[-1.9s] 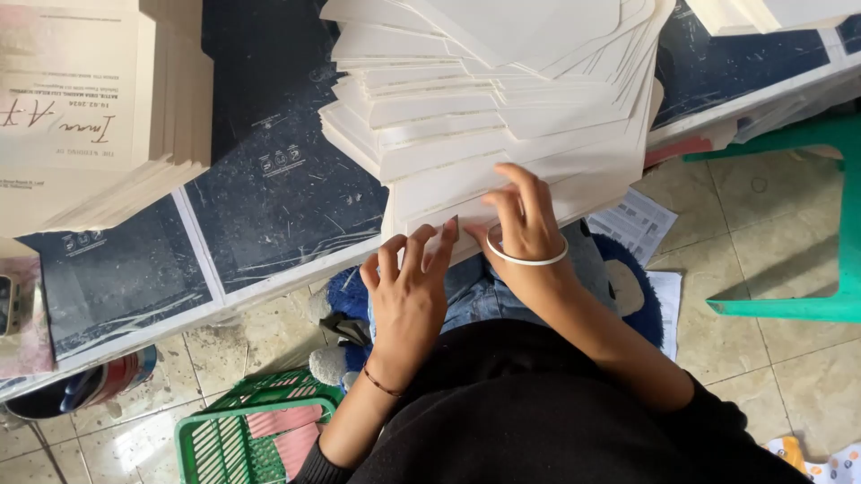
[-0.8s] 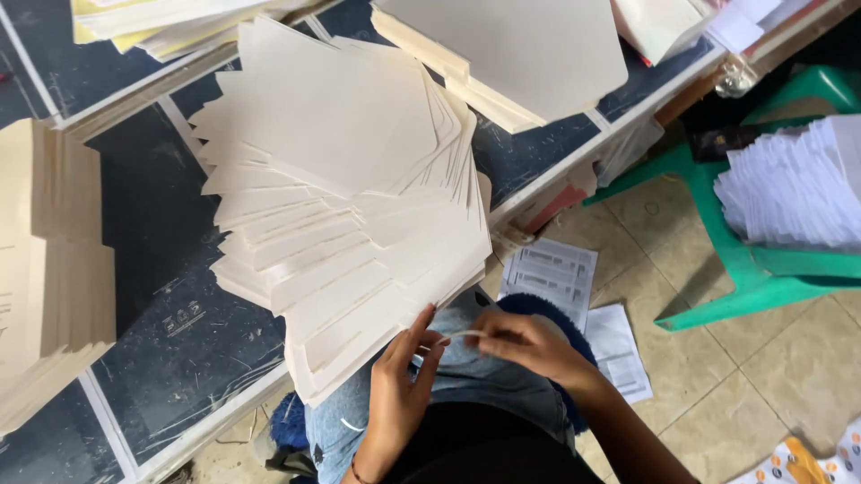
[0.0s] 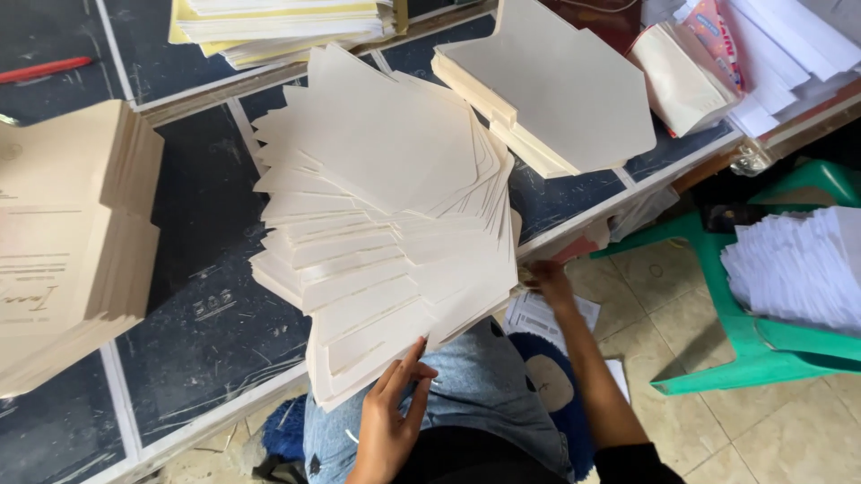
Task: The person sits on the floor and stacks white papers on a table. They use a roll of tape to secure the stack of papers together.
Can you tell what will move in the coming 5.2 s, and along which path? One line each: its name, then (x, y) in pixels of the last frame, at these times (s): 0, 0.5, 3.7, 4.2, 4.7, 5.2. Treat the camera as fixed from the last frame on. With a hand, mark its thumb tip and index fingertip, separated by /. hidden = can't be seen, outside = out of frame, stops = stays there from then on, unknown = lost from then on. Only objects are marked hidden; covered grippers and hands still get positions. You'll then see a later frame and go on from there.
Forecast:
thick cream tape roll: hidden hidden hidden (394, 332) (590, 249) (411, 277)
left hand: (428, 381)/(421, 337) (408, 377)/(405, 338) (323, 336)/(290, 285) (325, 362)/(289, 330) (284, 408)/(241, 354) (389, 354)/(329, 286)
right hand: (530, 264)/(528, 264) (431, 346)/(435, 315) (372, 390)/(345, 358) (420, 319)/(412, 332) (620, 242)/(594, 257) (416, 319)/(410, 304)

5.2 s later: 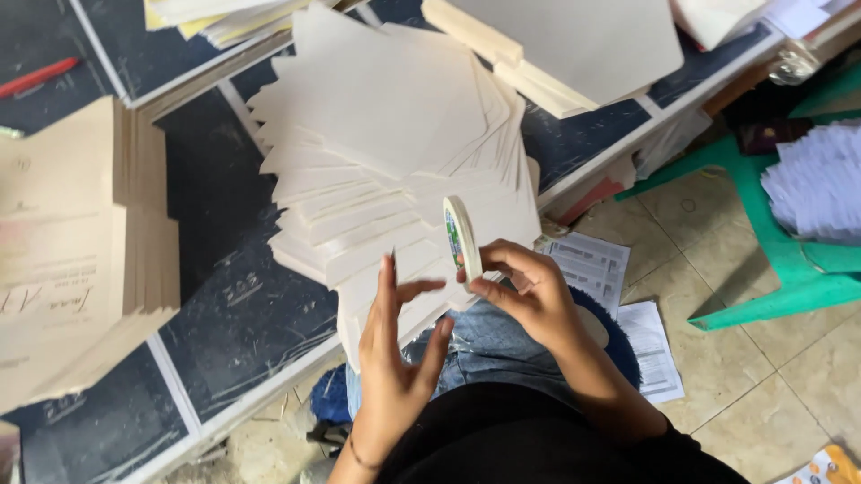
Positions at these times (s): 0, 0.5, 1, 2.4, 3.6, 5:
thick cream tape roll: (461, 242) (422, 276) (385, 296) (304, 292) stops
narrow white tape roll: hidden hidden (401, 290) (390, 359) (468, 320) (506, 279)
left hand: (449, 322)/(382, 261) (432, 313)/(371, 251) (378, 328)/(334, 289) (396, 360)/(372, 334) (441, 350)/(386, 325) (359, 319)/(296, 294)
right hand: (470, 284)/(461, 269) (432, 322)/(424, 303) (407, 330)/(403, 319) (405, 356)/(407, 353) (532, 297)/(411, 264) (444, 272)/(446, 268)

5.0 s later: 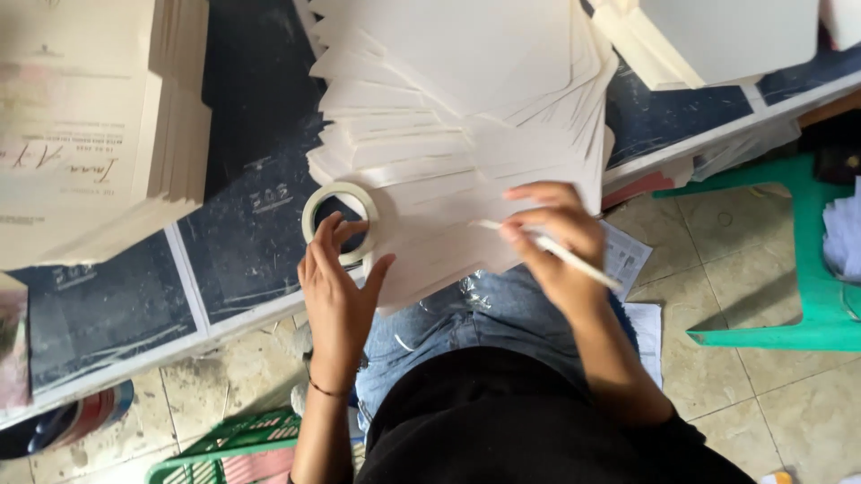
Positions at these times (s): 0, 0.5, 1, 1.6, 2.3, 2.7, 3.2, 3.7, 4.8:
thick cream tape roll: (339, 223) (286, 227) stops
narrow white tape roll: (568, 255) (533, 265) (531, 262) (535, 259) (566, 243) (571, 252) (549, 260) (488, 306) (575, 278)
fanned stack of white papers: (464, 121) (464, 121) (464, 121) (464, 121) (464, 121) (455, 140) (456, 150) (456, 150) (463, 152)
left hand: (392, 260)/(333, 219) (387, 257)/(344, 215) (439, 259)/(403, 197) (439, 256)/(408, 202) (456, 257)/(422, 197) (446, 236)/(455, 185) (451, 250)/(474, 219) (380, 285)/(364, 230) (463, 270)/(455, 211)
right hand: (500, 232)/(503, 229) (470, 251)/(475, 249) (470, 246)/(476, 245) (468, 251)/(475, 249) (499, 229)/(515, 224) (496, 212)/(516, 213) (489, 222)/(495, 222) (422, 287)/(422, 282) (502, 227)/(516, 231)

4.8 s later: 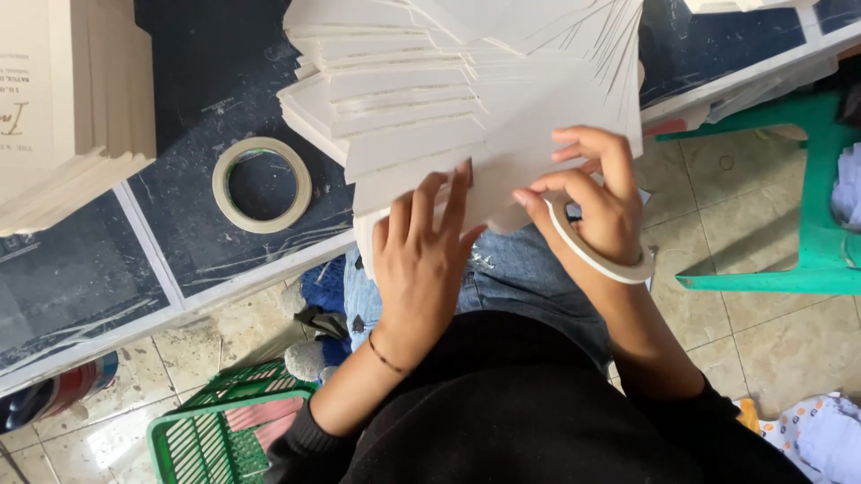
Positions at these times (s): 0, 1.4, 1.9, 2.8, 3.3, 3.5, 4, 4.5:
narrow white tape roll: (600, 246) (466, 271) (549, 237) (566, 223) (560, 254) (552, 246) (523, 271) (463, 285)
fanned stack of white papers: (471, 94) (464, 96) (464, 96) (464, 96) (460, 96) (459, 101) (459, 108) (459, 108)
left hand: (469, 233)/(462, 168) (361, 242)/(348, 195) (372, 245)/(347, 195) (442, 210)/(463, 178) (421, 217)/(435, 181) (421, 226)/(435, 194) (372, 227)/(380, 182) (374, 266)/(346, 215)
right hand: (516, 186)/(534, 192) (391, 245)/(390, 245) (469, 208)/(484, 206) (495, 177)/(511, 179) (497, 194)/(501, 197) (493, 190)/(498, 191) (449, 235)/(453, 232) (390, 263)/(391, 261)

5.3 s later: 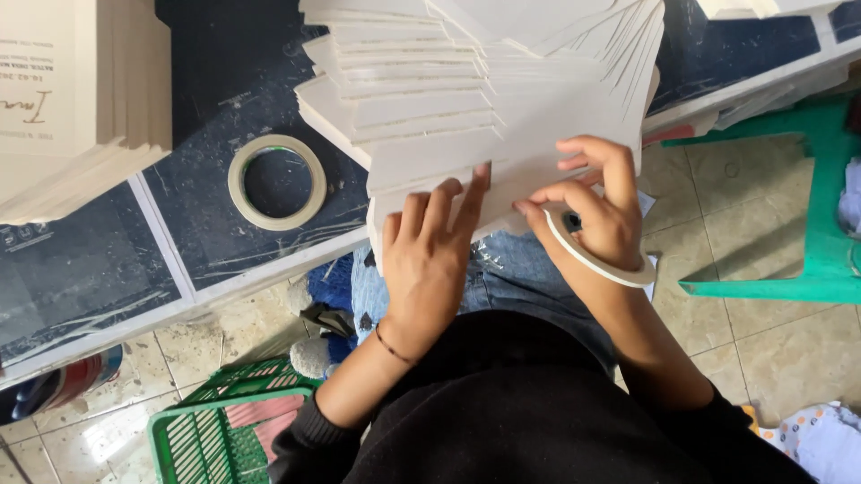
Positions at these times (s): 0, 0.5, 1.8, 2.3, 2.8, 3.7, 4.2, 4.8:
narrow white tape roll: (600, 249) (579, 228) (505, 248) (567, 125) (483, 219) (482, 254) stops
fanned stack of white papers: (482, 94) (482, 94) (482, 94) (467, 70) (470, 98) stops
left hand: (473, 217)/(484, 170) (460, 216)/(480, 181) (375, 227)/(348, 181) (371, 234)/(343, 192) (339, 236)/(288, 196) (373, 242)/(346, 179) (397, 246)/(356, 196) (382, 237)/(325, 178)
right hand: (517, 196)/(536, 200) (514, 179)/(522, 177) (425, 205)/(421, 200) (517, 46)/(569, 33) (400, 210)/(402, 171) (401, 233)/(402, 233) (406, 225)/(403, 199) (413, 235)/(422, 235)

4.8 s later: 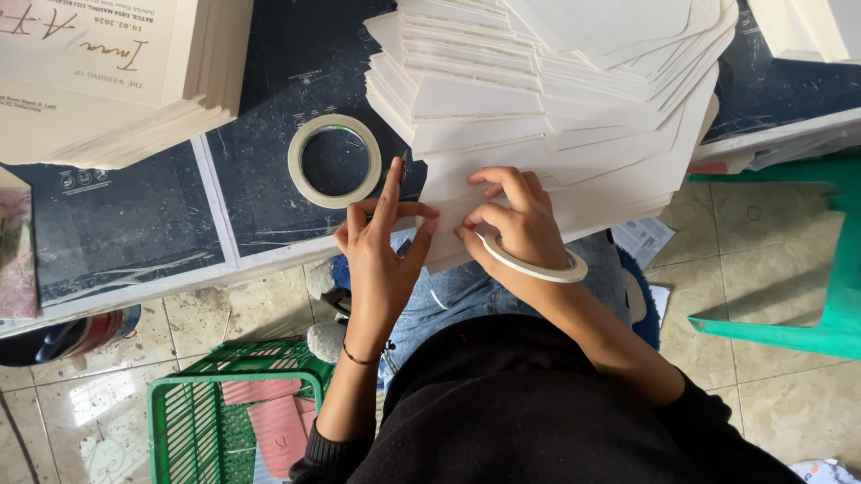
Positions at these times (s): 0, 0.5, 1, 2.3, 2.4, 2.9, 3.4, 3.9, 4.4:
narrow white tape roll: (535, 258) (638, 238) (654, 246) (510, 276) (514, 274) (630, 247) (684, 237) (624, 246) (558, 270)
fanned stack of white papers: (545, 105) (545, 105) (556, 93) (548, 107) (548, 107) (548, 107) (565, 81) (555, 105) (555, 105)
left hand: (432, 228)/(392, 162) (440, 231)/(406, 164) (516, 197)/(547, 153) (423, 242)/(411, 185) (425, 242)/(410, 184) (478, 231)/(485, 175) (521, 136)/(594, 102) (507, 206)/(541, 183) (423, 218)/(430, 158)
right hand: (461, 230)/(471, 231) (561, 203)/(579, 205) (579, 184)/(596, 187) (441, 242)/(444, 240) (442, 240)/(445, 240) (560, 211)/(577, 210) (612, 161)/(636, 179) (562, 187)/(573, 191) (487, 234)/(488, 226)

